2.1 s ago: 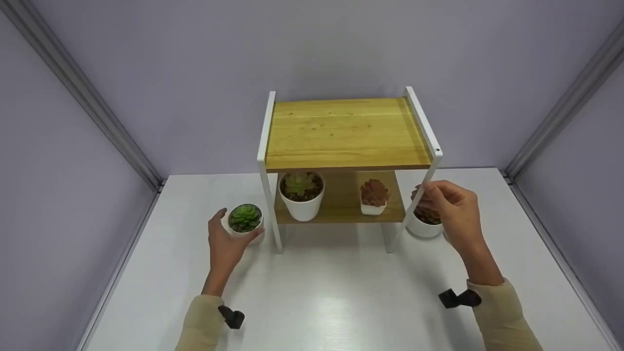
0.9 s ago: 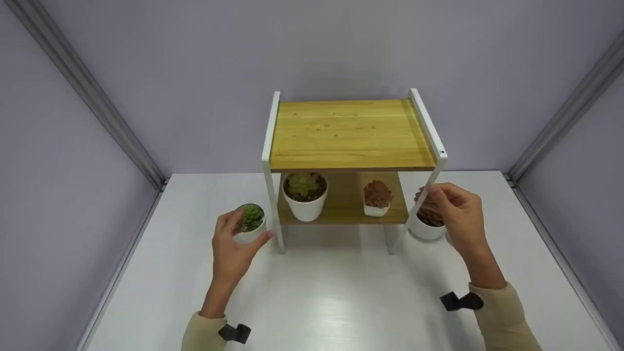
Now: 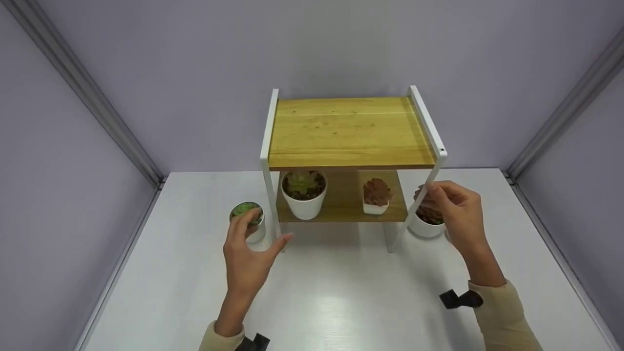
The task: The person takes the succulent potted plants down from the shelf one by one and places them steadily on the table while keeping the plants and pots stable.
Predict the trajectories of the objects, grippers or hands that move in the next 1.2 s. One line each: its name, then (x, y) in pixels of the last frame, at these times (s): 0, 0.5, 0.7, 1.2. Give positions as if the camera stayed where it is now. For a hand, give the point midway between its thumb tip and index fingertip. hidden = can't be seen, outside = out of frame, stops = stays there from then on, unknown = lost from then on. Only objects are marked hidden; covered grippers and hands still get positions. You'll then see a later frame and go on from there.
left hand: (278, 220) (292, 215) (295, 212) (305, 209)

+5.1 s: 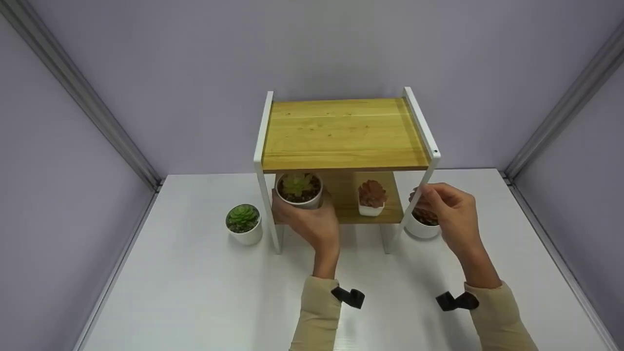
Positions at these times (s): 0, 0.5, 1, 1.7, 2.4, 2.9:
yellow-green succulent in round white pot: (299, 193) (301, 192) (305, 195) (309, 203) (304, 215) (297, 220)
left hand: (300, 186) (302, 186) (305, 190) (308, 198) (305, 209) (299, 214)

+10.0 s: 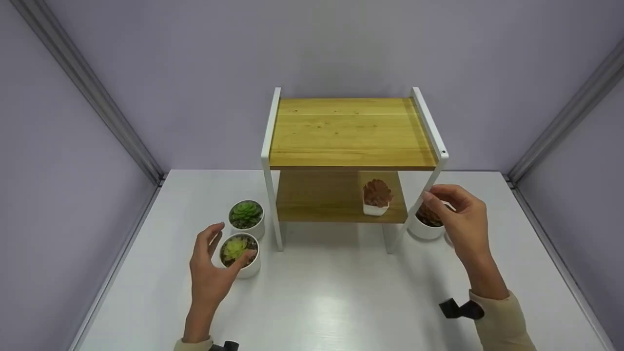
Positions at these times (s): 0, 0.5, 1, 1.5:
left hand: (240, 236) (249, 225) (257, 216) (264, 200)
right hand: (425, 192) (429, 194) (417, 207) (404, 210)

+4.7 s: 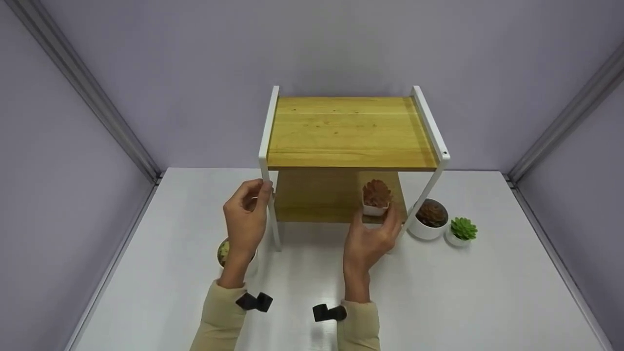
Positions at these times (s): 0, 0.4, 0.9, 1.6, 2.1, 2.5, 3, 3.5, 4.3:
reddish succulent in small square white pot: (376, 197) (377, 197) (376, 197) (379, 197) (377, 202) (378, 208) (385, 215) (399, 221) (419, 230)
right hand: (376, 202) (375, 203) (375, 202) (376, 202) (376, 207) (378, 214) (385, 221) (400, 227) (420, 235)

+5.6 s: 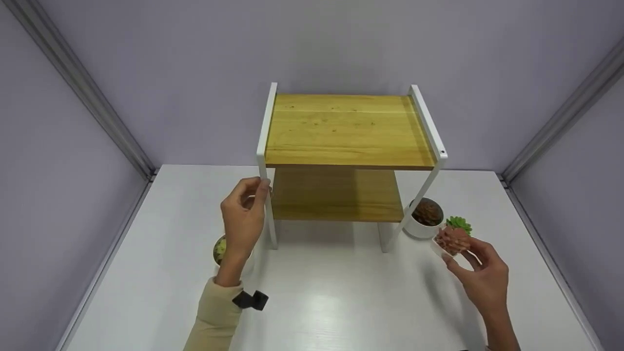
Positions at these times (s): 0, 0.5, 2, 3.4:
reddish succulent in small square white pot: (450, 242) (450, 244) (438, 254) (439, 254)
left hand: (271, 182) (270, 181) (271, 182) (258, 179)
right hand: (452, 245) (451, 246) (439, 252) (454, 245)

